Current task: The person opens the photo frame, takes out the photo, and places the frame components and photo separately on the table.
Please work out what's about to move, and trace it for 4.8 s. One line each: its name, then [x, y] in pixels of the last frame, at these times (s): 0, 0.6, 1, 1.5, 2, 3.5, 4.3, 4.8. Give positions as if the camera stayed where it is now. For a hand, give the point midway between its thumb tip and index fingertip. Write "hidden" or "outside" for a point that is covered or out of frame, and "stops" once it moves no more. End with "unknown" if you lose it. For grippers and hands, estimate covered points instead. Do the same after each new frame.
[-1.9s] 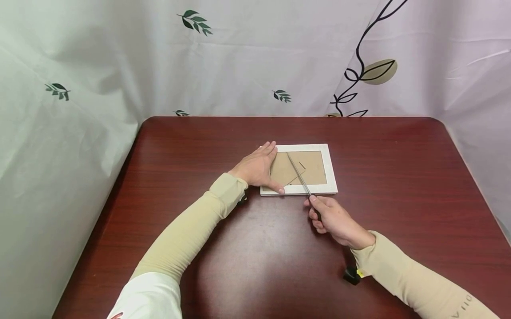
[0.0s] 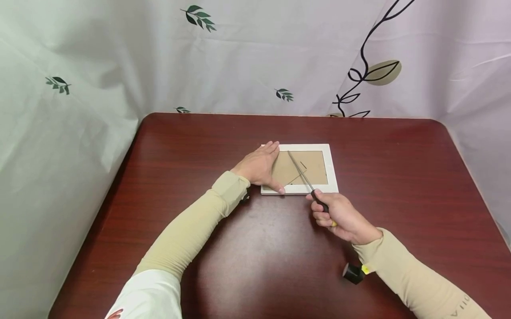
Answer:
screwdriver with black and yellow handle: [310, 186] [314, 185] [319, 180] [332, 163] [328, 160] [322, 154] [325, 161] [325, 166]
right hand: [309, 196] [311, 196] [316, 194] [328, 176] [329, 164] [325, 155] [330, 162] [332, 175]

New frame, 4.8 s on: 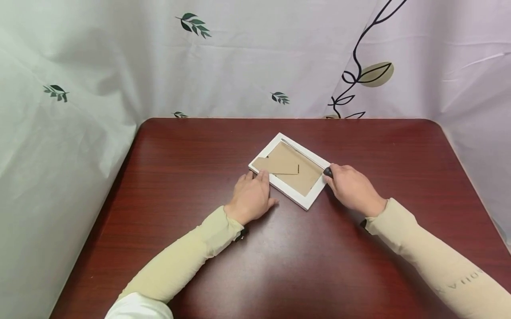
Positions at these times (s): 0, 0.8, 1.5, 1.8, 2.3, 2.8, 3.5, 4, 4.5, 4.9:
screwdriver with black and yellow handle: [321, 167] [321, 179] [316, 191] [314, 192] [319, 186] [320, 183] [312, 189] stops
left hand: [268, 187] [270, 176] [274, 171] [274, 171] [273, 168] [275, 164] unknown
right hand: [328, 176] [329, 191] [324, 205] [322, 207] [324, 199] [324, 192] [315, 198] stops

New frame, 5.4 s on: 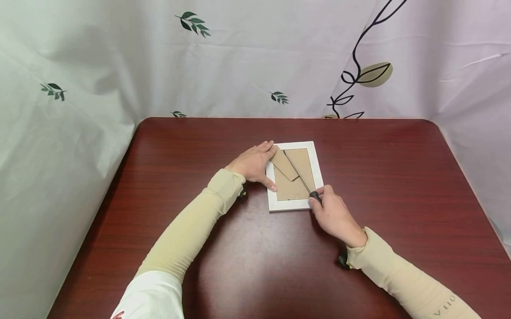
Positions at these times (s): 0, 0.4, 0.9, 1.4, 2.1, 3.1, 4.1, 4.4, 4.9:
screwdriver with black and yellow handle: [309, 190] [309, 189] [309, 188] [310, 188] [312, 182] [305, 150] [303, 152] [309, 154] [316, 159]
right hand: [312, 197] [312, 195] [313, 194] [312, 194] [314, 189] [306, 151] [304, 152] [310, 154] [321, 165]

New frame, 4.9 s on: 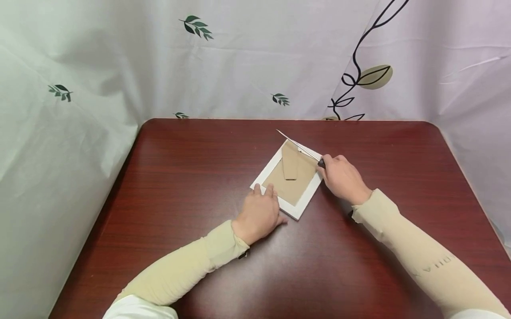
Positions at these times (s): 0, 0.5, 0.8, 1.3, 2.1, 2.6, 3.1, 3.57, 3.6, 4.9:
screwdriver with black and yellow handle: [317, 159] [321, 171] [322, 176] [320, 186] [327, 188] [325, 193] stops
left hand: [277, 207] [268, 197] [267, 188] [266, 189] [280, 171] [286, 176] unknown
right hand: [321, 166] [326, 179] [327, 188] [326, 199] [327, 198] [324, 207] [325, 211] [329, 211] stops

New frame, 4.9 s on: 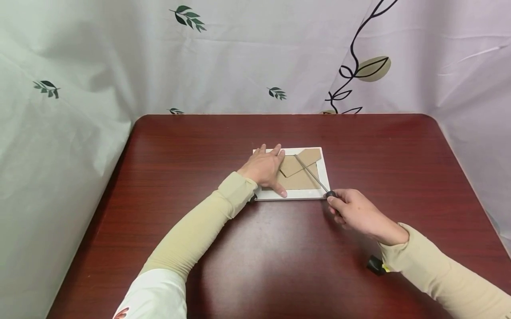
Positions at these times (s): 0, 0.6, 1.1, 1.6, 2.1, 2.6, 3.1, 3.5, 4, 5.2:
screwdriver with black and yellow handle: [326, 190] [326, 189] [325, 188] [324, 189] [325, 187] [334, 183] [356, 176] [377, 171] [395, 170] [397, 173]
right hand: [327, 206] [327, 205] [326, 203] [325, 204] [327, 202] [338, 192] [360, 182] [381, 177] [399, 178] [401, 179]

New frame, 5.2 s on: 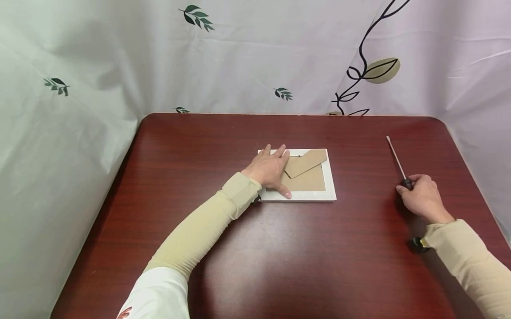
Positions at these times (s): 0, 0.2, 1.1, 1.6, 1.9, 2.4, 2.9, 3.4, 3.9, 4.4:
left hand: [287, 174] [288, 175] [286, 219] [284, 226] [282, 221] [276, 214] [273, 215] [269, 207] [268, 200] [266, 193]
right hand: [408, 182] [409, 180] [337, 155] [320, 155] [321, 156] [320, 155] [322, 158] [325, 160] [327, 163] [329, 168]

